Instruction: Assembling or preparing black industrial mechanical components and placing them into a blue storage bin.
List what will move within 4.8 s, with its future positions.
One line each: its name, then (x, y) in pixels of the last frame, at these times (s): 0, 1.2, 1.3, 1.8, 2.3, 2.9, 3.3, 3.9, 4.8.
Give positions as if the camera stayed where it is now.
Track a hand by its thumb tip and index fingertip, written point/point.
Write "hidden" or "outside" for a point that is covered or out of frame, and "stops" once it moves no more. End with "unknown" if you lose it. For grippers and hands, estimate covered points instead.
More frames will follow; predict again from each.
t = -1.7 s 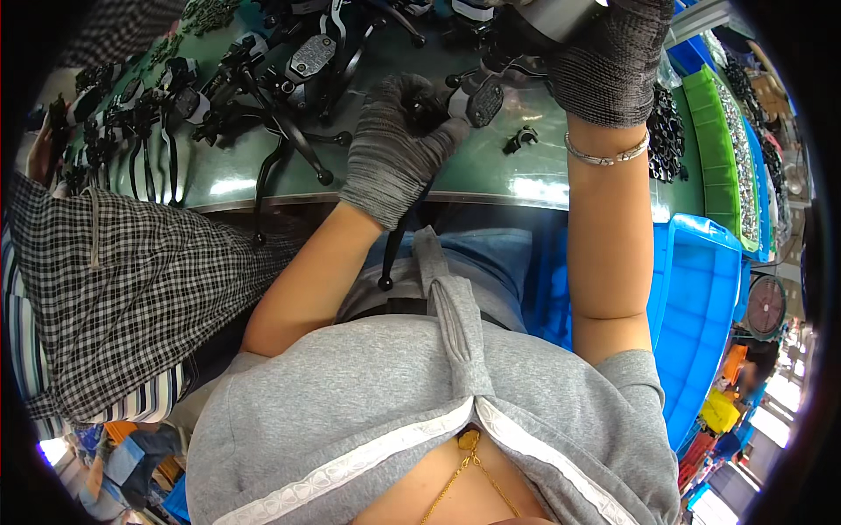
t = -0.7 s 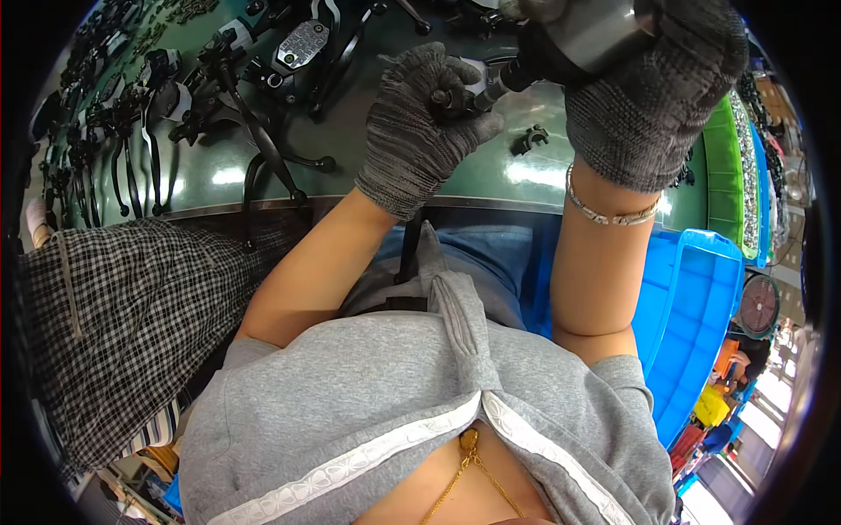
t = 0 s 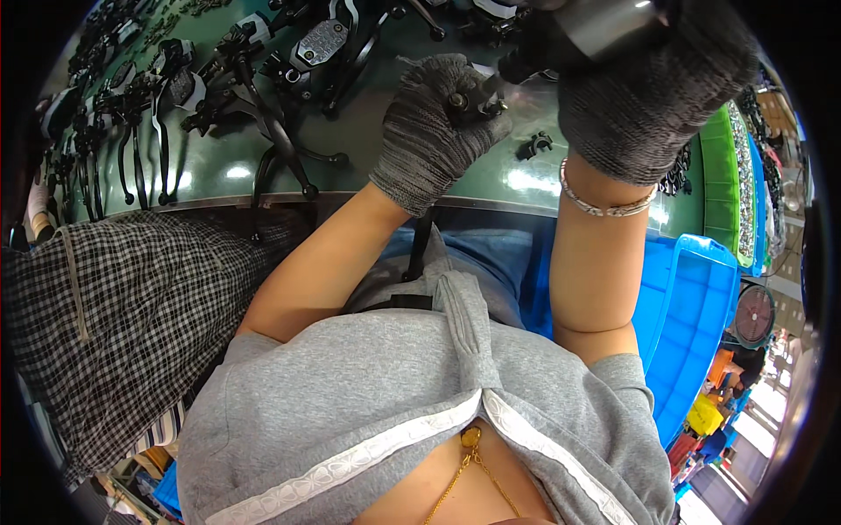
silver and black pneumatic screwdriver: (594, 31) (722, 117) (734, 140) (741, 131) (718, 83) stops
black brake lever assembly: (465, 105) (489, 107) (494, 101) (459, 107) outside hidden hidden hidden hidden
black brake lever assembly: hidden (500, 17) (500, 17) (500, 17) (500, 17) (500, 17) (487, 40) (458, 9) (233, 34)
black brake lever assembly: hidden (589, 73) (589, 73) (589, 73) (589, 73) (599, 71) (606, 93) (588, 137) (547, 161)
left hand: (499, 126)/(482, 84) (521, 113)/(494, 81) (527, 120)/(504, 80) (460, 133)/(473, 94) outside (493, 136)/(493, 82) (540, 62)/(541, 73) (531, 36)/(531, 27) (236, 6)/(251, 25)

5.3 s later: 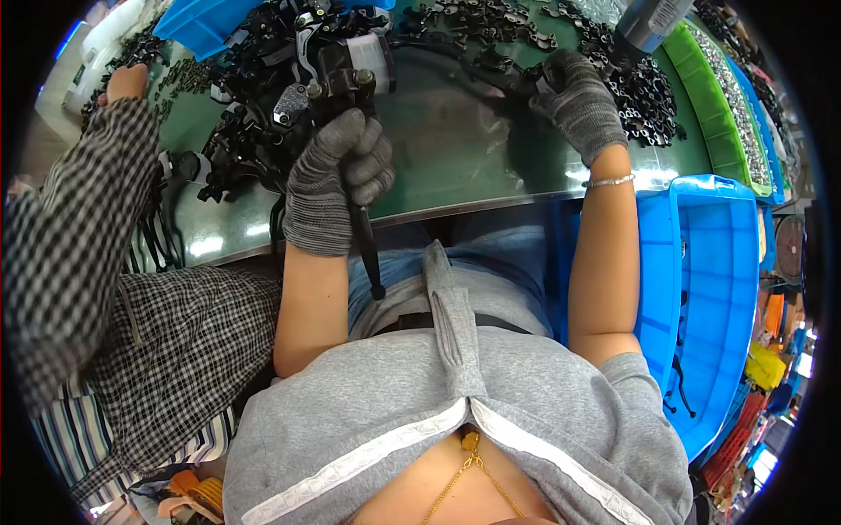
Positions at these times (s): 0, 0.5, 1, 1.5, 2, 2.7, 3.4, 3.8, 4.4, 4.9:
silver and black pneumatic screwdriver: (649, 22) (619, 10) outside outside outside (434, 5) (432, 12) outside (442, 13) outside
black brake lever assembly: (346, 94) (388, 100) (394, 101) (417, 97) (416, 96) (416, 94) (421, 98) (422, 92) (431, 99) (429, 91)
left hand: (347, 112)/(364, 116) (402, 111)/(407, 108) (412, 108)/(399, 101) (425, 92)/(432, 110) (419, 94)/(429, 107) (409, 88)/(423, 93) (419, 93)/(425, 104) (423, 90)/(431, 102) (440, 102)/(437, 102) (434, 84)/(434, 100)
right hand: (537, 87)/(548, 61) (533, 84)/(555, 57) outside outside outside unknown

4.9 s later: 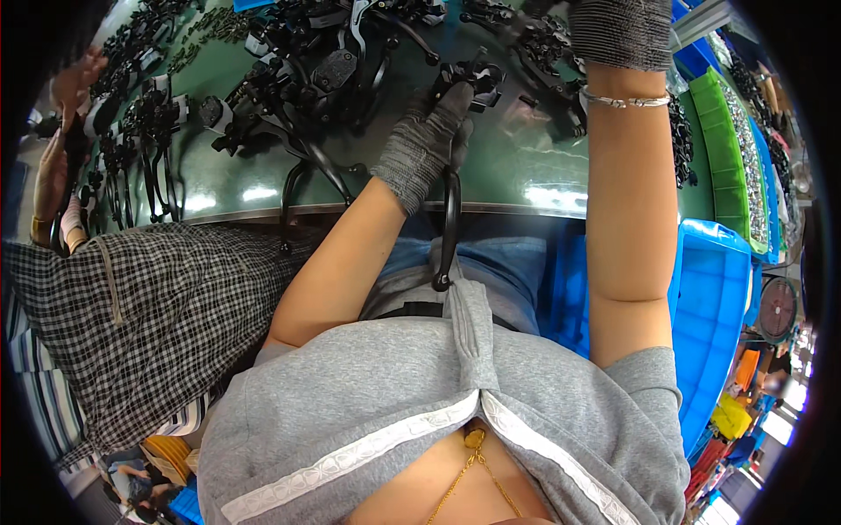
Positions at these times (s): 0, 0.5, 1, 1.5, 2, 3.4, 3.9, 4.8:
silver and black pneumatic screwdriver: (555, 7) (692, 57) (692, 50) (692, 44) (692, 36) (569, 73) (539, 61) (618, 27)
black brake lever assembly: (464, 94) (279, 19) (246, 71) hidden hidden hidden hidden hidden
black brake lever assembly: (562, 102) (562, 102) (584, 103) (551, 103) (483, 120) (468, 137) (468, 143) (473, 132)
left hand: (475, 89)/(467, 104) (310, 43)/(275, 24) (260, 49)/(225, 50) (574, 162)/(567, 103) (493, 153)/(484, 94) (475, 153)/(458, 117) (479, 162)/(466, 124) (477, 149)/(464, 108)

